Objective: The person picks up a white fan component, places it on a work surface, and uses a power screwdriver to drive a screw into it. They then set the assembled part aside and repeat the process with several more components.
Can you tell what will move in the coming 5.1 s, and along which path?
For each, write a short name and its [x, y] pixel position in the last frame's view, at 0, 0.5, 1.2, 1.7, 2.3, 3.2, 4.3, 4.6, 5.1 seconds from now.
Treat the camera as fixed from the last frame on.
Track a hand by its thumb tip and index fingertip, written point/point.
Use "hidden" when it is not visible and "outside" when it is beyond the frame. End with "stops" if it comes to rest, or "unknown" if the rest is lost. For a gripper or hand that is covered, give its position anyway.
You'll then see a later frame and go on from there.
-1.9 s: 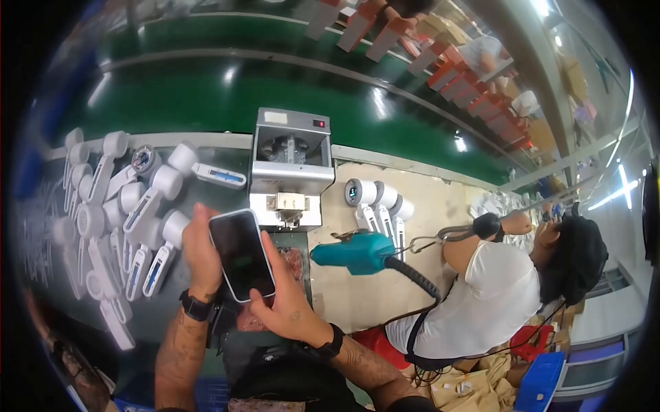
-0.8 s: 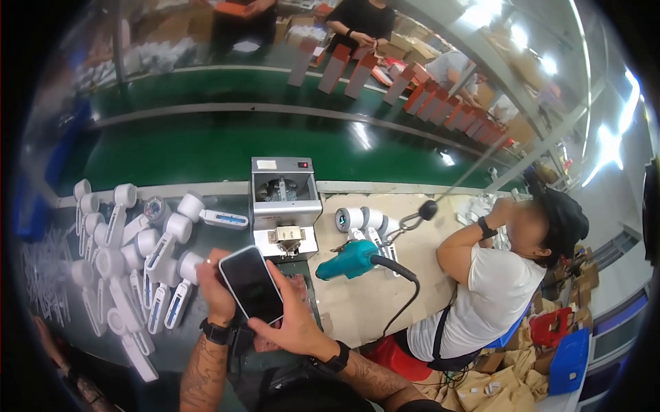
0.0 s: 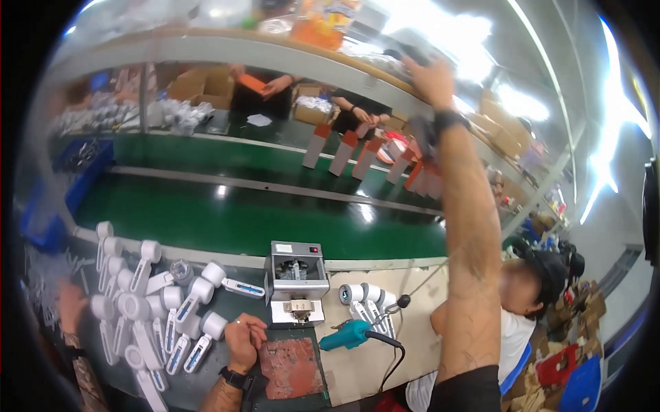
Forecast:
teal power screwdriver: [346, 336] [346, 336] [409, 345] [407, 351] [382, 349] [326, 300] [335, 305] [322, 296] [345, 332]
white handheld fan: [353, 301] [353, 301] [349, 295] [354, 303] [321, 351] [304, 350] stops
left hand: [235, 324]/[259, 328] [233, 318]/[256, 323] [366, 309]/[352, 304] [356, 319]/[343, 310] [313, 359]/[311, 348] [305, 360]/[299, 342] stops
right hand: [403, 60]/[429, 60] [450, 353]/[444, 340] [385, 347]/[393, 329] [382, 358]/[393, 337] [378, 360]/[358, 347] [317, 304]/[306, 298] [323, 304]/[313, 299] [307, 291]/[302, 289] [338, 334]/[323, 324]

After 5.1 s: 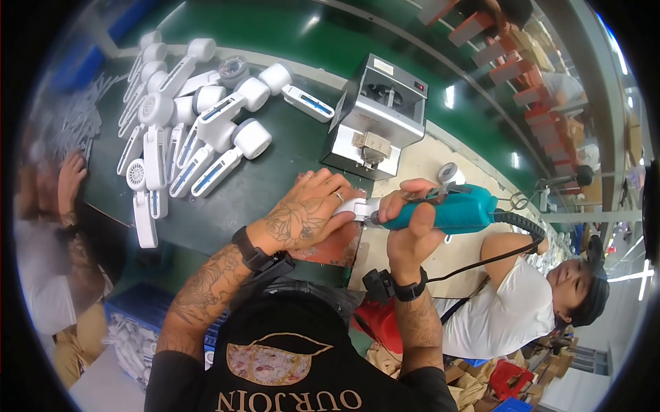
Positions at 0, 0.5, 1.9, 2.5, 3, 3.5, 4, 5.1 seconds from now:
teal power screwdriver: [441, 211] [430, 209] [454, 314] [461, 251] [441, 143] [448, 201] [430, 205] [446, 214]
white handheld fan: [357, 209] [350, 206] [103, 147] stops
white handheld fan: [449, 177] [449, 177] [445, 187] [386, 227] [354, 223] stops
left hand: [348, 217]/[359, 195] [346, 214]/[357, 192] [447, 203]/[427, 187] [371, 234]/[372, 219] [350, 238]/[358, 206] [350, 235]/[356, 201] [350, 236]/[357, 202] [349, 230]/[358, 198]
right hand: [429, 209]/[406, 186] [409, 205]/[397, 198] [428, 322]/[431, 287] [450, 248]/[440, 226] [427, 131]/[412, 123] [434, 194]/[415, 169] [413, 199]/[400, 190] [430, 212]/[409, 186]

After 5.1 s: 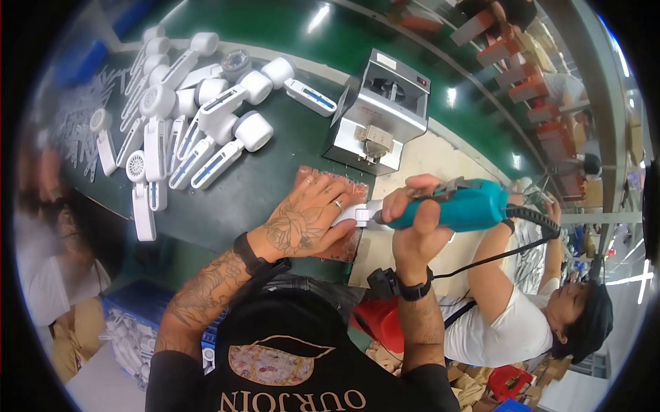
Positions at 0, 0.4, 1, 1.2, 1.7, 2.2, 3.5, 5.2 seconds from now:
teal power screwdriver: [449, 208] [434, 220] [473, 272] [467, 282] [453, 293] [461, 304] [446, 191] [441, 210]
white handheld fan: [358, 214] [358, 217] [354, 235] [139, 120] [103, 107] stops
white handheld fan: [462, 219] [462, 219] [462, 219] [462, 219] [462, 219] [458, 203] [362, 214] [357, 211]
left hand: [350, 226]/[359, 193] [348, 228]/[357, 200] [325, 237]/[331, 216] [156, 144]/[143, 127] [406, 187]/[402, 162] [452, 217]/[445, 199] [354, 225]/[361, 192] [350, 219]/[360, 193]
right hand: [432, 205]/[410, 179] [415, 219]/[402, 200] [490, 279]/[463, 244] [487, 294]/[461, 257] [430, 298]/[435, 258] [439, 304]/[446, 271] [432, 185]/[411, 162] [427, 204]/[411, 185]

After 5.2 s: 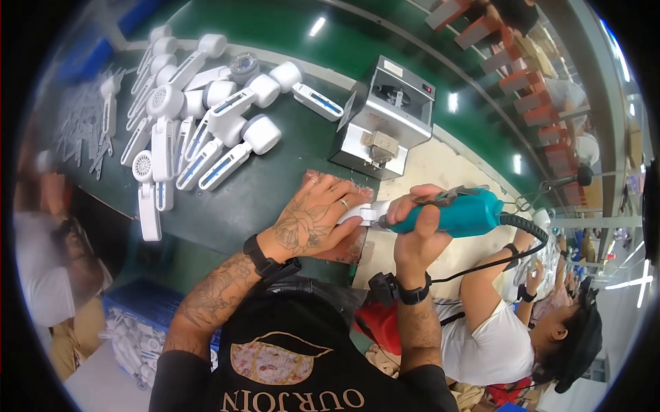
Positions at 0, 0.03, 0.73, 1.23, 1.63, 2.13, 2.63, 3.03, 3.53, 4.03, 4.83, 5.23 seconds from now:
teal power screwdriver: [447, 214] [447, 216] [437, 210] [456, 270] [454, 286] [461, 298] [463, 256] [447, 236] [451, 253] [414, 250] [447, 258] [457, 258]
white handheld fan: [363, 214] [363, 214] [357, 216] [112, 110] [116, 119] stops
white handheld fan: [479, 215] [479, 215] [479, 215] [479, 215] [479, 215] [473, 195] [402, 208] [345, 214] [355, 223] [361, 210] [373, 215] [361, 224]
left hand: [356, 221]/[367, 197] [356, 221]/[367, 196] [357, 223]/[364, 201] [113, 124]/[107, 115] [424, 187]/[435, 171] [472, 208]/[461, 191] [393, 228]/[389, 207] [339, 236]/[337, 214] [343, 237]/[349, 218] [347, 239]/[354, 206] [359, 233]/[363, 212] [351, 237]/[354, 221]
right hand: [434, 208]/[417, 189] [432, 211]/[416, 191] [416, 201]/[408, 194] [457, 280]/[431, 245] [440, 299]/[433, 254] [445, 305]/[448, 270] [449, 259]/[450, 229] [431, 233]/[436, 208] [437, 257]/[438, 219] [363, 250]/[383, 223] [409, 249]/[424, 226] [446, 257]/[439, 233]

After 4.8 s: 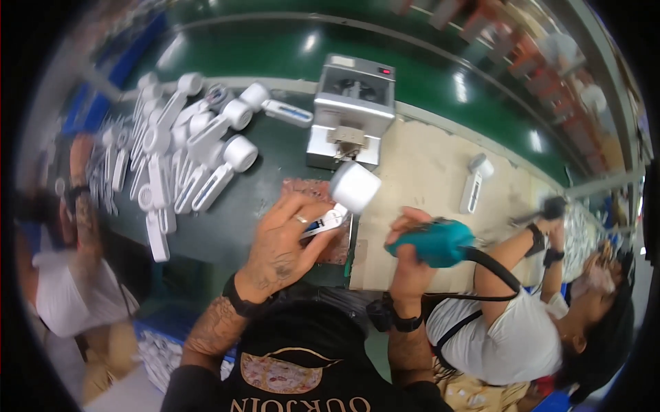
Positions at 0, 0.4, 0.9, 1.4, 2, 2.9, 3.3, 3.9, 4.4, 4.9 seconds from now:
teal power screwdriver: [433, 243] [442, 240] [410, 121] [386, 127] [401, 178] [385, 113] [408, 197] [408, 208] [476, 273] [439, 259]
white handheld fan: [338, 208] [335, 219] [344, 221] [337, 215] [342, 219] [336, 216] [337, 215] [344, 217] [342, 196] [181, 177]
left hand: [331, 229]/[330, 207] [331, 236]/[331, 219] [342, 232]/[343, 203] [338, 229]/[340, 198] [339, 231]/[342, 199] [335, 223]/[339, 195] [335, 222]/[339, 194] [342, 225]/[344, 198] [340, 232]/[333, 205] [190, 170]/[225, 184]
right hand: [384, 238]/[402, 211] [424, 241]/[422, 216] [384, 112]/[374, 104] [354, 118]/[352, 122] [375, 176]/[369, 167] [358, 104]/[354, 112] [392, 197]/[380, 177] [390, 206]/[384, 199] [502, 283]/[477, 241] [436, 272]/[417, 233]

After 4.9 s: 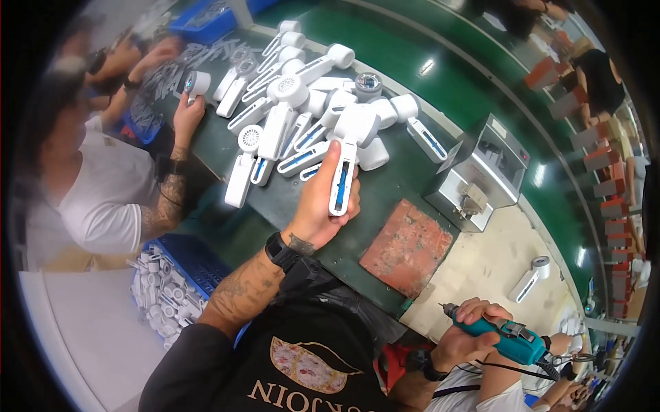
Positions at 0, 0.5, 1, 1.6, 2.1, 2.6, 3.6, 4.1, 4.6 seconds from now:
teal power screwdriver: [500, 334] [497, 326] [494, 325] [489, 337] [484, 360] [512, 318] [511, 291] [511, 290] [508, 294]
white handheld fan: [348, 157] [273, 121] [214, 85] [230, 98] [249, 114] stops
white handheld fan: [531, 279] [531, 279] [531, 279] [531, 279] [534, 265] [472, 275] [434, 271] stops
left hand: [332, 145]/[360, 179] [266, 122]/[298, 142] [223, 80]/[237, 82] [475, 253]/[473, 246] [530, 282]/[528, 258] [455, 282]/[461, 270] [425, 279]/[436, 260] [426, 280]/[432, 261] [425, 283]/[431, 265]
right hand: [497, 343]/[492, 306] [491, 333]/[486, 300] [487, 329]/[484, 298] [472, 332]/[482, 308] [470, 356]/[477, 332] [504, 313]/[503, 293] [505, 293]/[495, 255] [500, 294]/[492, 252] [492, 299]/[490, 254]

